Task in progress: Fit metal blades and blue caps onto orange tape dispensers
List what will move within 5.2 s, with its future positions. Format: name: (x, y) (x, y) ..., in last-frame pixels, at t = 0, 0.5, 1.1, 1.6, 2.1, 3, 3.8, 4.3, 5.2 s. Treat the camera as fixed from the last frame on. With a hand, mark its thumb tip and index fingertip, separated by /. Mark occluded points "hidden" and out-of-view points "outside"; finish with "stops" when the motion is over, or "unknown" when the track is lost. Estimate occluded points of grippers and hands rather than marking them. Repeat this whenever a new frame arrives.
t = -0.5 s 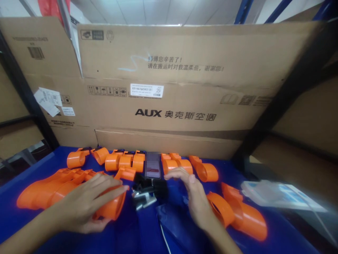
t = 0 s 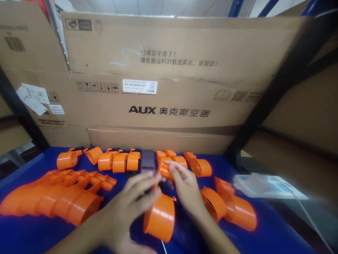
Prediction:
orange tape dispenser: (161, 208) (131, 188) (125, 191) (136, 199) (140, 205) (147, 209) (146, 209) (136, 202) (138, 202)
silver metal blade: hidden hidden hidden (166, 164) (165, 164) (162, 168) (150, 164) (144, 158) (145, 159)
left hand: (154, 251)/(160, 189) (131, 159)/(140, 166) (124, 161)/(130, 166) (139, 167)/(138, 167) (145, 169)/(146, 171) (151, 176)/(155, 176) (148, 175)/(149, 167) (141, 167)/(143, 168) (142, 167)/(143, 167)
right hand: (169, 163)/(162, 160) (158, 178)/(153, 177) (152, 195)/(148, 197) (167, 168)/(166, 169) (168, 166)/(167, 167) (165, 169)/(163, 172) (160, 179)/(154, 162) (160, 188)/(155, 182) (167, 171)/(165, 166)

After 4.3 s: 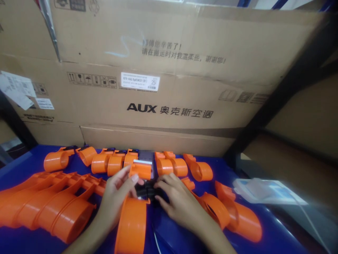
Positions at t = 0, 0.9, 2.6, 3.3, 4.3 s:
orange tape dispenser: (133, 215) (135, 215) (128, 218) (127, 214) (144, 222)
silver metal blade: (143, 162) (143, 163) hidden hidden (145, 172)
black plastic roller: hidden (164, 172) (139, 167) (136, 165) (144, 177)
blue plastic cap: hidden hidden hidden (158, 197) (164, 178)
left hand: (139, 173)/(141, 173) (141, 173)/(141, 172) (135, 176)/(140, 183) (133, 174)/(134, 177) (147, 181)/(147, 176)
right hand: (159, 194)/(154, 188) (168, 177)/(166, 171) (160, 216)/(157, 203) (164, 198)/(162, 194) (166, 181)/(158, 179)

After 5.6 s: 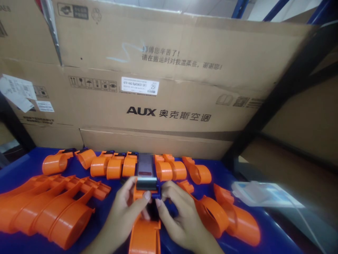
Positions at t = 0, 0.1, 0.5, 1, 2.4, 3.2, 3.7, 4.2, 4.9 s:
orange tape dispenser: (145, 227) (145, 228) (142, 230) (146, 233) (147, 230) (162, 239) (158, 230) (160, 205) (159, 206)
blue plastic cap: (157, 194) (157, 195) (158, 191) (153, 202) (132, 189) (145, 215) (136, 193) (142, 191) (144, 194)
left hand: (151, 190)/(150, 185) (151, 190)/(150, 184) (151, 190)/(151, 181) (160, 211)/(161, 184) (137, 188)/(150, 176) (147, 214)/(153, 190) (138, 192)/(144, 178) (144, 191)/(137, 173) (145, 197)/(138, 173)
right hand: (161, 198)/(163, 206) (161, 198)/(164, 206) (166, 195)/(167, 196) (158, 195)/(157, 181) (168, 212)/(170, 211) (171, 184)/(179, 190) (164, 189)/(160, 187) (165, 194)/(163, 179) (162, 195)/(161, 180)

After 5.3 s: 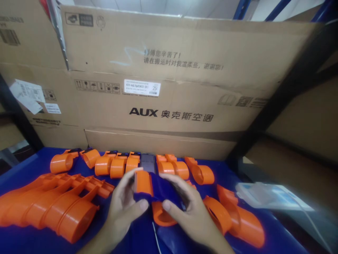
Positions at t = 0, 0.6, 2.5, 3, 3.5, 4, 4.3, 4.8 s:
orange tape dispenser: (157, 201) (147, 187) (164, 221) (153, 186) (225, 159) (219, 166) (218, 172) (218, 172)
orange tape dispenser: (217, 214) (217, 214) (217, 214) (217, 214) (217, 214) (217, 214) (217, 214) (219, 225)
black plastic roller: hidden hidden (140, 192) (129, 164) hidden hidden hidden hidden
blue plastic cap: (145, 198) (155, 195) (155, 191) (143, 171) (212, 148) hidden hidden hidden
left hand: (144, 198)/(135, 169) (146, 188)/(140, 176) (143, 196)/(141, 182) (128, 167)/(136, 176) (141, 179)/(145, 173) (145, 184)/(149, 185) stops
right hand: (163, 197)/(162, 173) (153, 209)/(156, 178) (170, 189)/(159, 191) (162, 210)/(168, 179) (228, 156)/(239, 163) (219, 160)/(227, 170) (218, 166)/(225, 165) (212, 202)/(215, 205)

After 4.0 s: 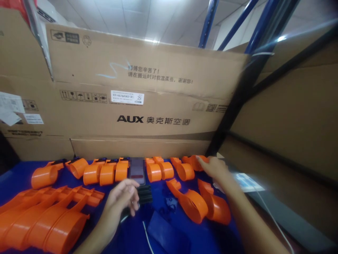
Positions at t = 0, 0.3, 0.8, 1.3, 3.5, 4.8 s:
orange tape dispenser: (192, 203) (192, 203) (191, 207) (181, 192) (105, 203) (106, 204)
left hand: (134, 185)/(138, 186) (135, 186)/(139, 186) (136, 186)/(139, 187) (138, 191)/(140, 185) (105, 173)/(116, 186) (104, 172)/(116, 186)
right hand: (197, 157)/(204, 165) (195, 162)/(201, 160) (192, 193)/(194, 195) (186, 182)/(192, 182) (131, 203)/(131, 204) (131, 204)/(123, 206)

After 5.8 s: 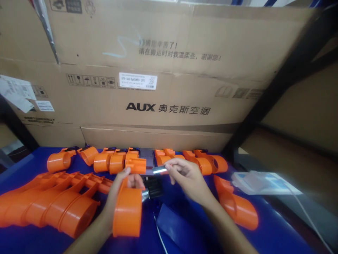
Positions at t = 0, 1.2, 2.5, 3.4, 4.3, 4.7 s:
orange tape dispenser: (128, 203) (151, 213) (153, 217) (132, 203) (151, 219) (149, 220)
silver metal blade: (161, 170) (172, 169) (152, 167) (141, 161) (153, 170) (155, 172)
left hand: (130, 166)/(139, 185) (147, 177)/(153, 173) (148, 176)/(152, 175) (134, 167)/(142, 181) (152, 183)/(154, 174) (153, 184)/(155, 177)
right hand: (166, 165)/(164, 169) (175, 172)/(175, 168) (168, 176)/(162, 171) (160, 184)/(155, 179) (166, 180)/(162, 174) (167, 183)/(163, 177)

